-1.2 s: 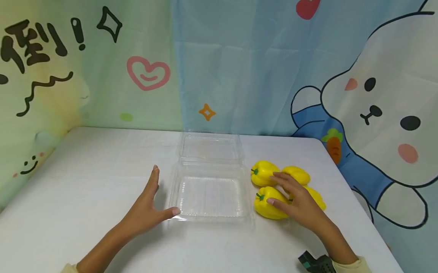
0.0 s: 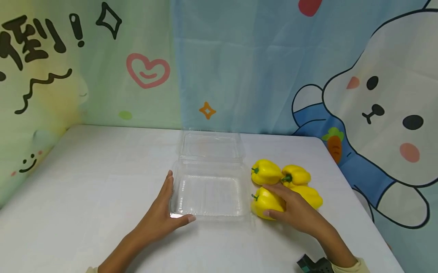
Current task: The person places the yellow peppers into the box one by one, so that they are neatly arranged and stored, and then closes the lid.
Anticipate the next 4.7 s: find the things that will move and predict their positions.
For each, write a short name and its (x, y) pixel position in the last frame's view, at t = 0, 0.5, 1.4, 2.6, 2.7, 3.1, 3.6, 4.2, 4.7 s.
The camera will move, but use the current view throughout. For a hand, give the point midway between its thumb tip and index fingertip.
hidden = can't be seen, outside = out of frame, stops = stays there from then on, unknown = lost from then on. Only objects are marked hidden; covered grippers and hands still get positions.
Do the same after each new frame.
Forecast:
yellow bell pepper: (269, 203) (269, 203) (273, 193) (253, 190) (251, 190) (245, 189) (237, 193) (234, 197) (232, 199)
right hand: (267, 197) (268, 196) (276, 186) (260, 183) (258, 183) (251, 183) (242, 186) (239, 190) (236, 192)

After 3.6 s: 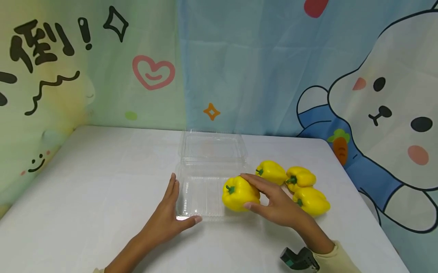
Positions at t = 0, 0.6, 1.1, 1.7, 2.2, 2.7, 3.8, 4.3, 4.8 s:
yellow bell pepper: (241, 194) (239, 198) (236, 200) stops
right hand: (247, 187) (243, 192) (240, 194) (237, 196) (236, 197) (235, 197) (234, 196) (239, 189) (242, 191)

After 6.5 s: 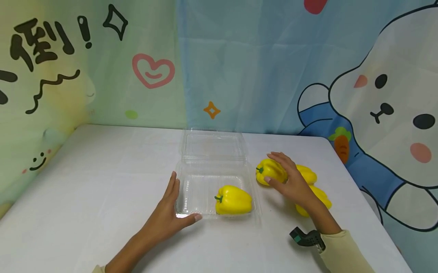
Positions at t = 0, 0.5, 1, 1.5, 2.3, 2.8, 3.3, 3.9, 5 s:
yellow bell pepper: (271, 172) (268, 173) (267, 176) (266, 177) (267, 173) (269, 166) (266, 162) (251, 168) (239, 173)
right hand: (270, 166) (268, 172) (268, 172) (269, 171) (272, 166) (276, 161) (275, 159) (261, 166) (249, 173)

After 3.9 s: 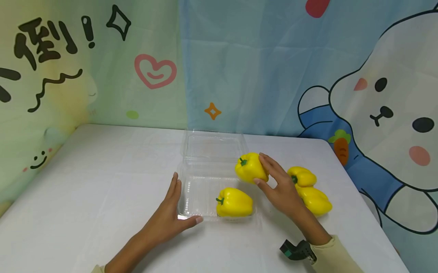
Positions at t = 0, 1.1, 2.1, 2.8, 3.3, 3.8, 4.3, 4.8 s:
yellow bell pepper: (252, 168) (239, 174) (237, 174) (236, 175) stops
right hand: (261, 167) (250, 174) (245, 175) stops

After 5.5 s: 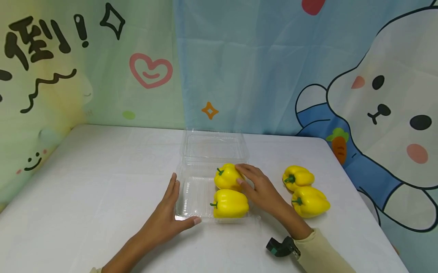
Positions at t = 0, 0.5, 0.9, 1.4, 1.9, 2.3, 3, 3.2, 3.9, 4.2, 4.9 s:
right hand: (241, 172) (241, 168) (237, 168) (236, 169) (231, 172) (232, 172) (231, 172) (231, 172) (231, 172) (232, 172) (236, 169)

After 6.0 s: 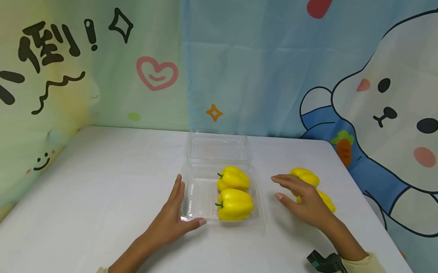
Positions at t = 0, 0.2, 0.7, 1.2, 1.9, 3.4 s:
yellow bell pepper: (319, 203) (319, 203) (319, 203) (315, 205) (314, 204) (288, 196)
right hand: (277, 186) (283, 187) (307, 188) (315, 193) (313, 201) (289, 193)

